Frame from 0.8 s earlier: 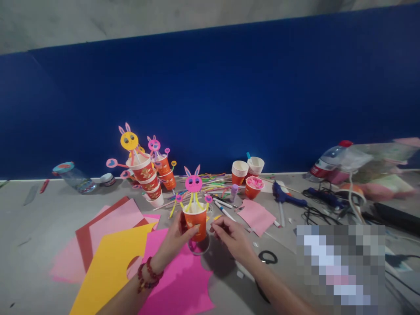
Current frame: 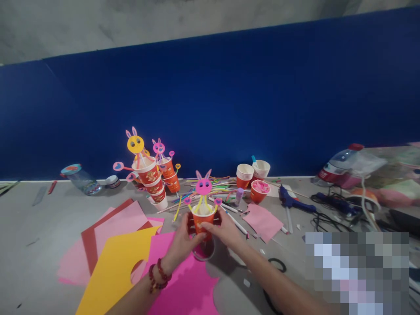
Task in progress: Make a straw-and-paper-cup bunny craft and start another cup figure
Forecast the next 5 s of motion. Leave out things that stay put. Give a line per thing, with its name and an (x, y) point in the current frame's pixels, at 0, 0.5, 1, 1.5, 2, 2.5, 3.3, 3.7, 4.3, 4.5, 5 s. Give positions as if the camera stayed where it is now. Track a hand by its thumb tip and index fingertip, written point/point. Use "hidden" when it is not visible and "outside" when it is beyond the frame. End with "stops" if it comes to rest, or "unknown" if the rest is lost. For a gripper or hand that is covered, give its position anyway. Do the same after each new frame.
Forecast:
red paper cup with pink bunny and yellow straws: (204, 218) (210, 182) (195, 172) (209, 168) (211, 171) (209, 170) (191, 177) stops
bunch of colorful straws: (217, 187) (217, 187) (217, 187) (209, 189) (203, 190) (204, 192) (196, 194) stops
left hand: (205, 230)/(198, 211) (192, 226)/(193, 219) (193, 212)/(194, 199) unknown
right hand: (203, 221)/(207, 208) (209, 183)/(213, 176) (193, 173)/(197, 169) (206, 174)/(212, 167) (208, 174)/(214, 170) (206, 175)/(213, 170) (189, 181)/(193, 175) (190, 181)/(192, 175) stops

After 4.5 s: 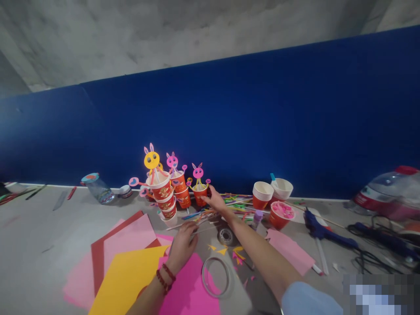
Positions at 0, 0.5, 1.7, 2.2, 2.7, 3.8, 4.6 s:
large tape roll: (215, 277) (215, 277) (207, 242) (203, 239) stops
left hand: (195, 234)/(200, 229) (195, 233)/(199, 228) (208, 250)/(210, 227) (214, 296)/(219, 264) (204, 312)/(205, 269) outside/(205, 271) (201, 303)/(203, 271)

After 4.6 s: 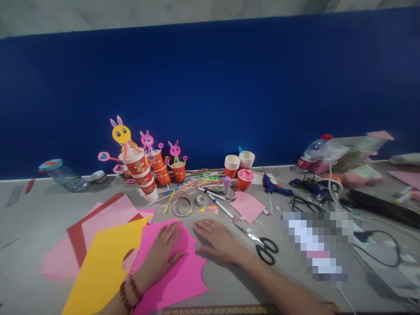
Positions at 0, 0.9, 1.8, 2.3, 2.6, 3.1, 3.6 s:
left hand: (182, 252)/(183, 229) (194, 228)/(195, 233) (215, 226)/(216, 230) (199, 224)/(200, 228) (196, 227)/(200, 228) (197, 233)/(202, 234) (199, 234)/(202, 236)
right hand: (199, 247)/(195, 226) (210, 227)/(212, 235) (215, 227)/(215, 233) (212, 228)/(211, 232) (227, 201)/(225, 206) (231, 169)/(232, 164) (233, 167)/(234, 163)

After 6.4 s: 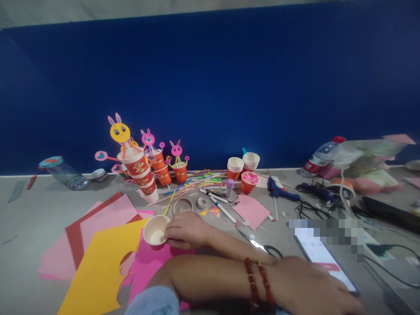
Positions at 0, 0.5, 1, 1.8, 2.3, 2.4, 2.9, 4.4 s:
red paper cup: (156, 232) (185, 223) (208, 237) (203, 250) (214, 276) (218, 277) (209, 270) (217, 255)
black-handled scissors: (261, 248) (261, 248) (261, 248) (258, 243) (242, 236) (235, 232) (223, 230) hidden
right hand: (166, 243)/(166, 239) (194, 232)/(193, 232) (218, 228)/(216, 231) (258, 244)/(256, 245) (241, 228)/(241, 236) (234, 224)/(233, 232) (225, 227)/(224, 230) unknown

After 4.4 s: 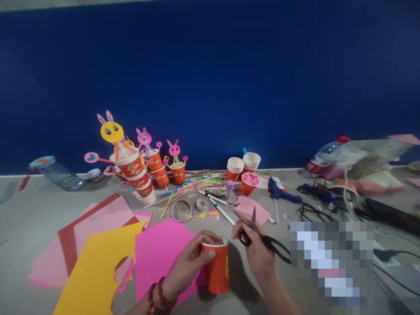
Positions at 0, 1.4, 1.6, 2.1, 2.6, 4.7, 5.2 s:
red paper cup: (216, 265) (212, 243) (212, 242) (211, 245) (206, 245) (211, 220) (211, 221)
black-handled scissors: hidden (240, 275) (241, 273) (241, 275) (240, 273) (235, 260) (232, 272)
left hand: (215, 250)/(216, 244) (206, 240)/(209, 242) (206, 240)/(209, 243) (207, 241)/(209, 247) (205, 246)/(212, 249) (203, 240)/(205, 241) (202, 237)/(204, 240)

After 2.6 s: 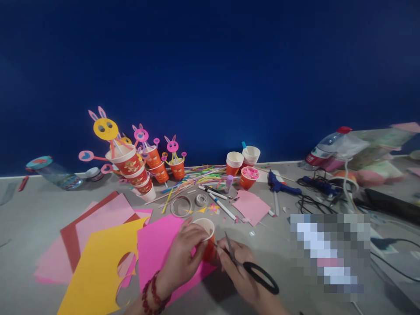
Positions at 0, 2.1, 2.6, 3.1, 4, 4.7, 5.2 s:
red paper cup: (206, 240) (210, 216) (211, 216) (203, 212) (197, 212) (187, 226) (186, 234)
black-handled scissors: (240, 266) (234, 253) (231, 264) (230, 257) (229, 245) (230, 260) (231, 248)
left hand: (205, 241)/(212, 244) (203, 235)/(205, 235) (202, 232)/(204, 235) (203, 234)/(208, 237) (202, 231)/(201, 231) (191, 235)/(182, 207) (191, 235)/(184, 221)
right hand: (221, 248)/(223, 263) (215, 238)/(215, 252) (214, 239)/(212, 249) unknown

